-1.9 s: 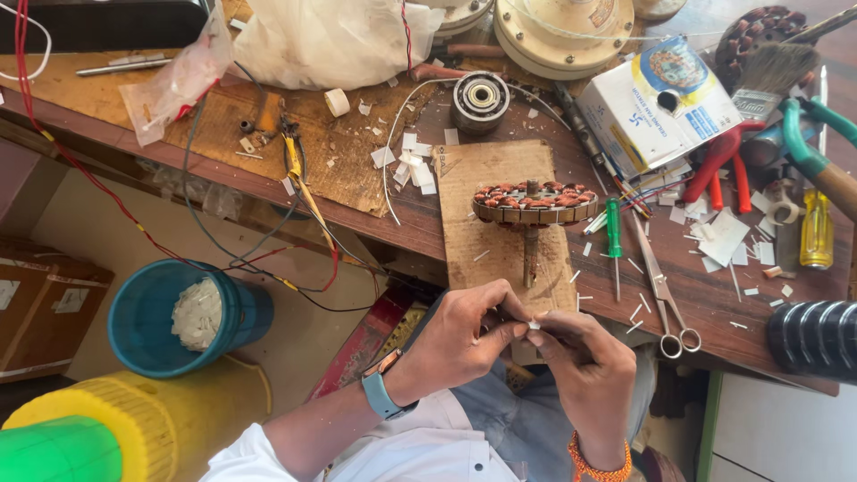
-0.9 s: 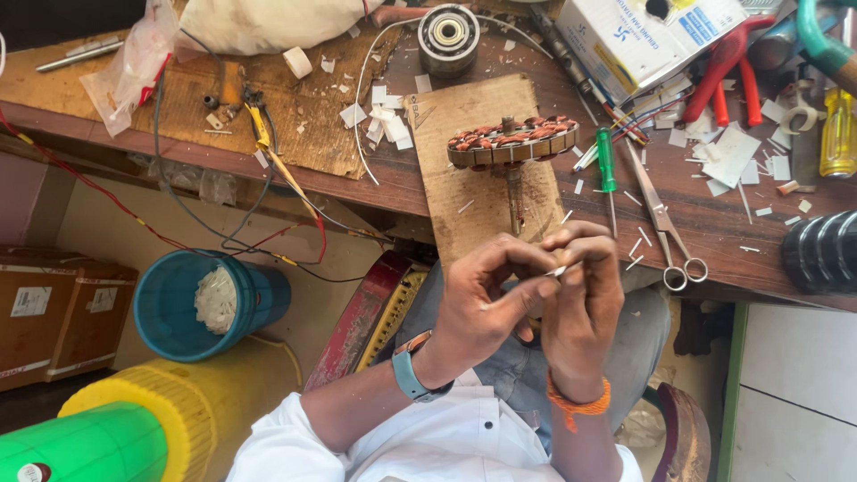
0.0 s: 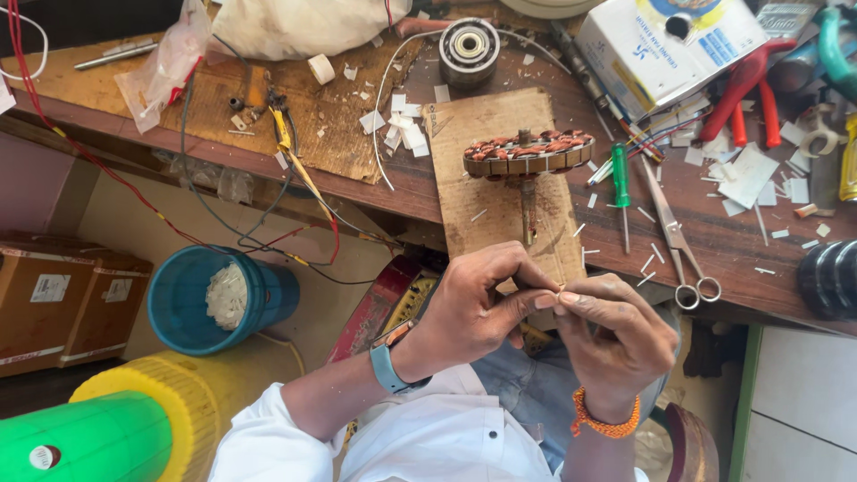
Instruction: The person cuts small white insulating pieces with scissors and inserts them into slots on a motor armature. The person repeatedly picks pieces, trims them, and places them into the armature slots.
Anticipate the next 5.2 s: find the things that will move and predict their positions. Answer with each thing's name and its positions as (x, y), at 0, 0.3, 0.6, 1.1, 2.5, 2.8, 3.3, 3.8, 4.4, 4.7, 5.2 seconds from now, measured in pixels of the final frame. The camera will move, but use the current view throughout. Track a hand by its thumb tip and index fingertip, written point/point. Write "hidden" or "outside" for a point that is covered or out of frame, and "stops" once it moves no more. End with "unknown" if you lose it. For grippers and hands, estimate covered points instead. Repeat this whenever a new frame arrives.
copper-wound motor armature: (528, 157) (528, 157) (528, 157) (528, 157) (546, 176) (555, 174) (553, 173) (558, 178) (563, 176) (572, 168) (540, 168)
small white insulating piece: (558, 293) (550, 294) hidden hidden (569, 195) (569, 200) (567, 196) (563, 196) (568, 189) hidden hidden
left hand: (549, 301)/(546, 292) (540, 300)/(530, 293) (544, 312)/(540, 296) (527, 329)/(532, 310) (535, 200)/(574, 141) (543, 197)/(582, 159) (555, 204)/(573, 138) (554, 208)/(568, 158) (560, 200)/(573, 149) (556, 190)/(566, 153) (540, 195)/(528, 155)
right hand: (554, 294)/(572, 292) (551, 290)/(559, 284) (545, 308)/(566, 297) (554, 319)/(547, 318) (575, 188)/(585, 197) (575, 189)/(583, 202) (575, 198)/(583, 198) (575, 205)/(578, 197) (574, 197)/(571, 189) (570, 183)/(577, 177) (564, 193)/(566, 156)

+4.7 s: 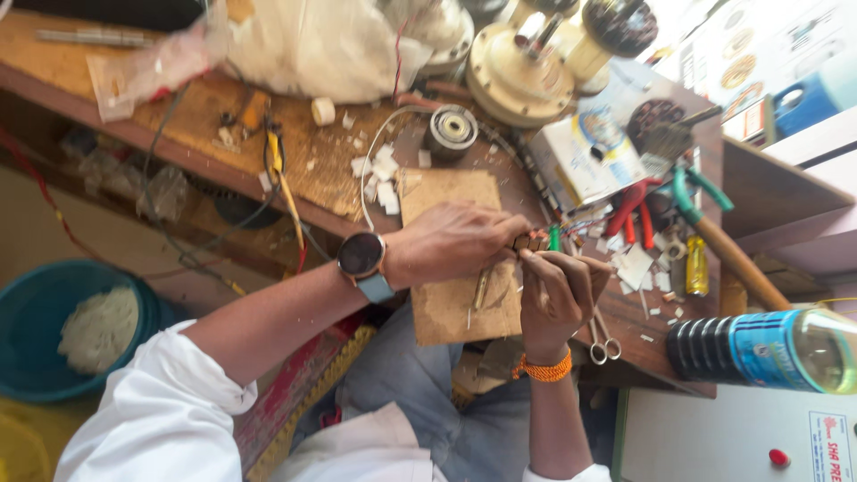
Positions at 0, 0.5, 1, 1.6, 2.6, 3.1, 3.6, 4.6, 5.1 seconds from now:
copper-wound motor armature: (525, 241) (502, 236) (510, 231) (508, 225) (514, 231) (516, 237) (517, 233) (509, 231) (493, 231)
left hand: (509, 257)/(519, 229) (498, 259)/(493, 225) (511, 260)/(503, 227) (508, 260)/(495, 231) (500, 254)/(518, 228) (503, 258)/(515, 232) (505, 255)/(517, 226) (502, 259)/(505, 236) (484, 250)/(490, 185)
right hand: (521, 253)/(529, 249) (513, 261)/(519, 231) (513, 253)/(527, 229) (506, 258)/(516, 233) (518, 262)/(522, 238) (516, 262)/(522, 240) (517, 263)/(522, 240) (516, 266)/(520, 245) (527, 265)/(533, 245)

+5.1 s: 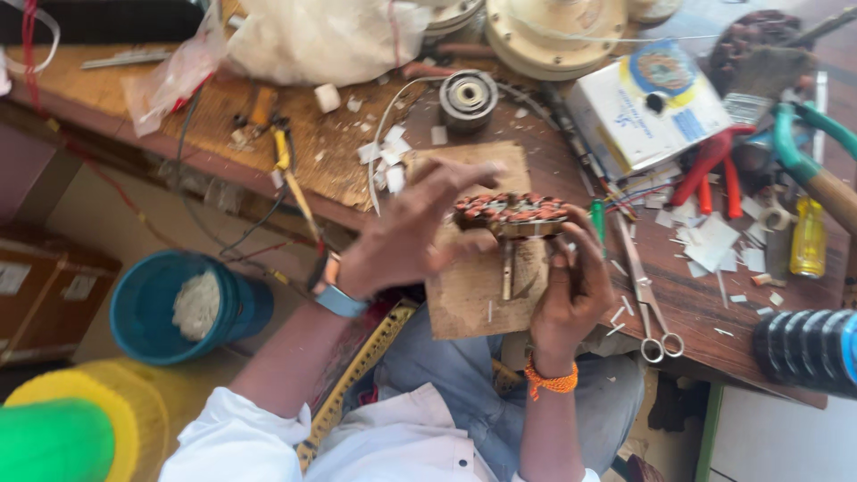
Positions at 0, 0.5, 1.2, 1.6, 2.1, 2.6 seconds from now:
copper-wound motor armature: (512, 214) (514, 212) (512, 216) (495, 223) stops
metal scissors: (644, 291) (644, 291) (644, 291) (636, 299) (630, 361) (528, 416)
small white insulating piece: hidden hidden hidden (405, 236) (512, 341) (535, 358)
left hand: (492, 241)/(492, 165) (400, 182)/(385, 154) (400, 168)/(385, 157) (404, 242)/(398, 229) (503, 333)/(510, 328) (534, 348)/(533, 348)
right hand: (561, 249)/(568, 224) (574, 241)/(582, 217) (563, 247)/(563, 228) (651, 340)/(676, 323) (611, 397)/(649, 348) outside/(485, 424)

